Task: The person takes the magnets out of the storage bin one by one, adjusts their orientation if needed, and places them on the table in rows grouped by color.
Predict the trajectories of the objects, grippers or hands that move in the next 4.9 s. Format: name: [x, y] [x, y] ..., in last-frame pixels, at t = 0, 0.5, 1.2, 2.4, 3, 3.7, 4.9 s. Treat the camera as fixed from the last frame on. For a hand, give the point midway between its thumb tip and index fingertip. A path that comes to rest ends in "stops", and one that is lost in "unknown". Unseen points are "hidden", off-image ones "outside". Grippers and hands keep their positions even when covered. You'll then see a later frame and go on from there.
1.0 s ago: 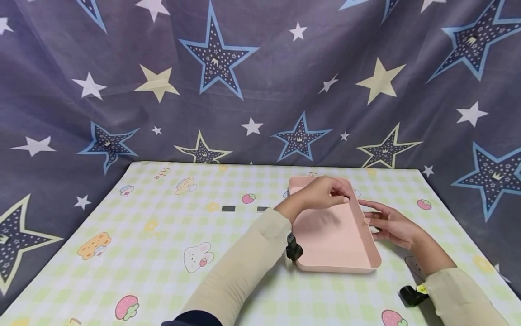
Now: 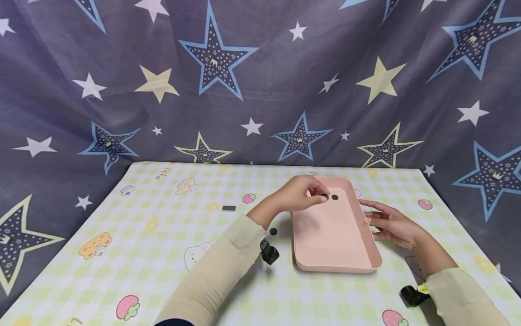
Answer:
round black magnet: [325, 197] [310, 198] [288, 199] [249, 213] [237, 221] [236, 229] [236, 230]
left hand: [320, 197] [306, 198] [284, 200] [245, 214] [232, 223] [233, 230] [235, 210]

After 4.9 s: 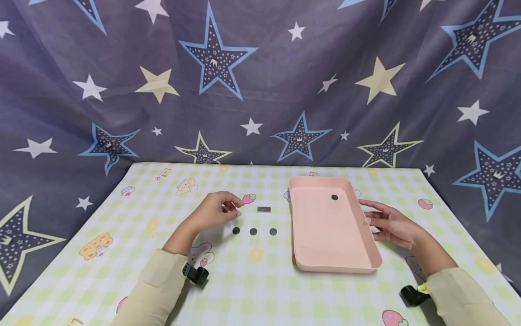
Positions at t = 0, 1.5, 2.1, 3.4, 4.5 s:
left hand: [235, 210] [261, 198] [277, 197] [312, 188] [332, 190]

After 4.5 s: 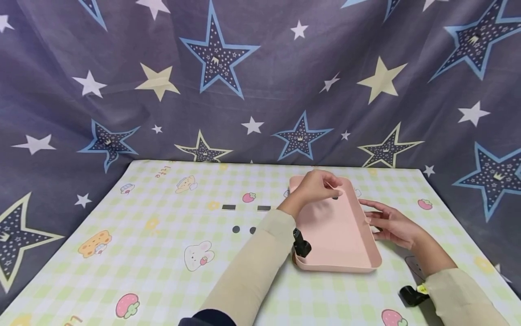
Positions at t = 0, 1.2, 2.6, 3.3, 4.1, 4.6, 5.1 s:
round black magnet: [335, 197] [335, 196] [335, 207] [334, 208] [333, 199] stops
left hand: [333, 189] [329, 198] [327, 209] [328, 209] [327, 200] stops

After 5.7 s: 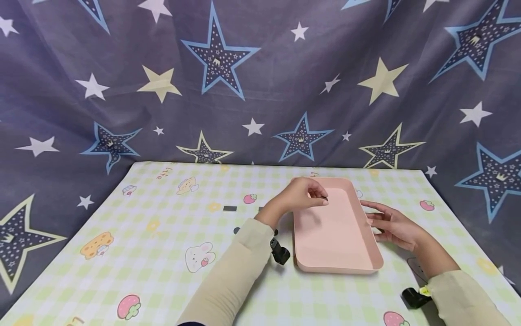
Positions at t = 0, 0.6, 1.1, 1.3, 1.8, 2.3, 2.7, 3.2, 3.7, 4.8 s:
round black magnet: [325, 198] [310, 200] [298, 200] [291, 200] [276, 200] [264, 202] [253, 205] [239, 210] [227, 214] [219, 228]
left hand: [319, 200] [306, 202] [294, 202] [288, 201] [274, 201] [261, 203] [249, 205] [236, 211] [225, 214] [215, 229]

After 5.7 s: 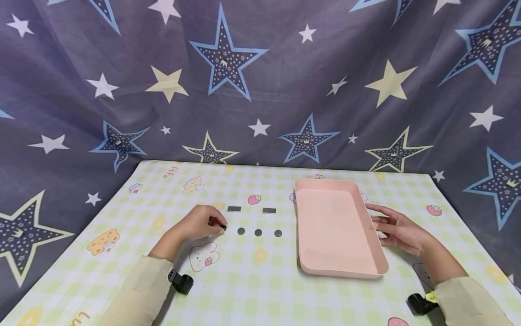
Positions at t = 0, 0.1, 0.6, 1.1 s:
left hand: [218, 227] [218, 226] [213, 220] [200, 219]

